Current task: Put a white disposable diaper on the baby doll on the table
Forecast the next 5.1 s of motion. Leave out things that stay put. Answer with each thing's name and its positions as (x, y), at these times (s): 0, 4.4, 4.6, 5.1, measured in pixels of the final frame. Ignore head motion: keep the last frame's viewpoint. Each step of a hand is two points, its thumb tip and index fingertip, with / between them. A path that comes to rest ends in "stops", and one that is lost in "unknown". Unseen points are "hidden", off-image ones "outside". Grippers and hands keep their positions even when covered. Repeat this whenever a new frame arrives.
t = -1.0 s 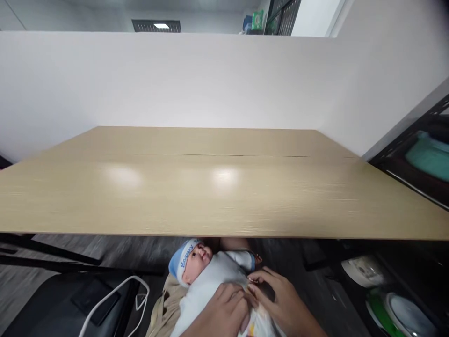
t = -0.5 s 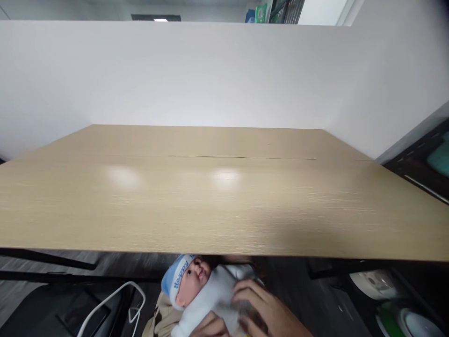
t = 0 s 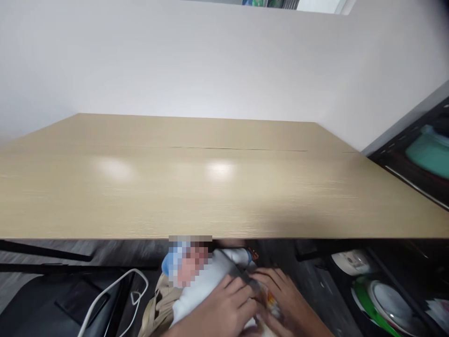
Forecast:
baby doll in white clothes: (210, 292) (196, 291) (196, 296) (177, 311)
white disposable diaper: (265, 304) (256, 287) (263, 313) (263, 313)
left hand: outside/(262, 320) (183, 269)/(202, 264) (207, 271)/(220, 267) (209, 289)/(210, 276)
right hand: (260, 308)/(248, 280) (261, 235)/(259, 233) (259, 249)/(256, 234) (204, 288)/(199, 270)

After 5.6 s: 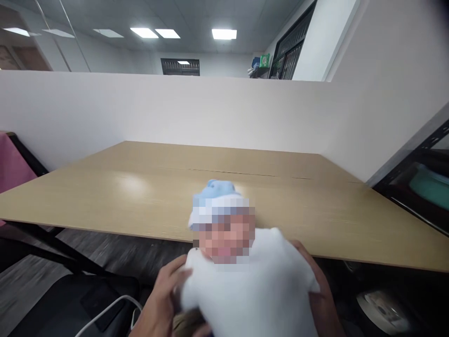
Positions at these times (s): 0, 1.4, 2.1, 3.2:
baby doll in white clothes: (249, 295) (232, 185) (233, 174) (232, 173)
left hand: (197, 319)/(190, 273) (208, 174)/(203, 168) (204, 168)/(201, 162) (194, 163)/(193, 168)
right hand: (287, 262)/(273, 250) (252, 178)/(255, 174) unknown

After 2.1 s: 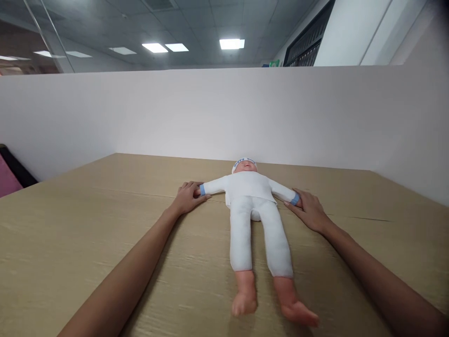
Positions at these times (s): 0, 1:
left hand: (209, 196)/(205, 185) (194, 187)/(193, 193)

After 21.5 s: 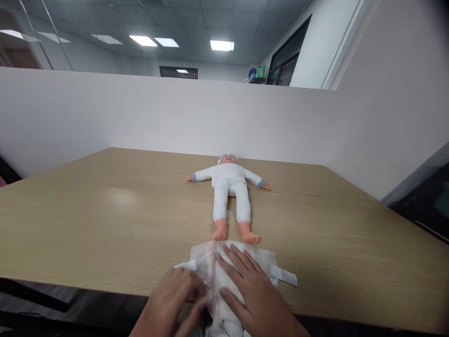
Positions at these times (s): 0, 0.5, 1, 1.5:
baby doll in white clothes: (230, 185) (230, 185) (228, 178) (235, 162)
white disposable diaper: (230, 295) (230, 290) (226, 254) (225, 214)
right hand: (223, 294)/(215, 258) (225, 296)/(214, 256) (222, 267)/(214, 235) (218, 195)/(215, 186)

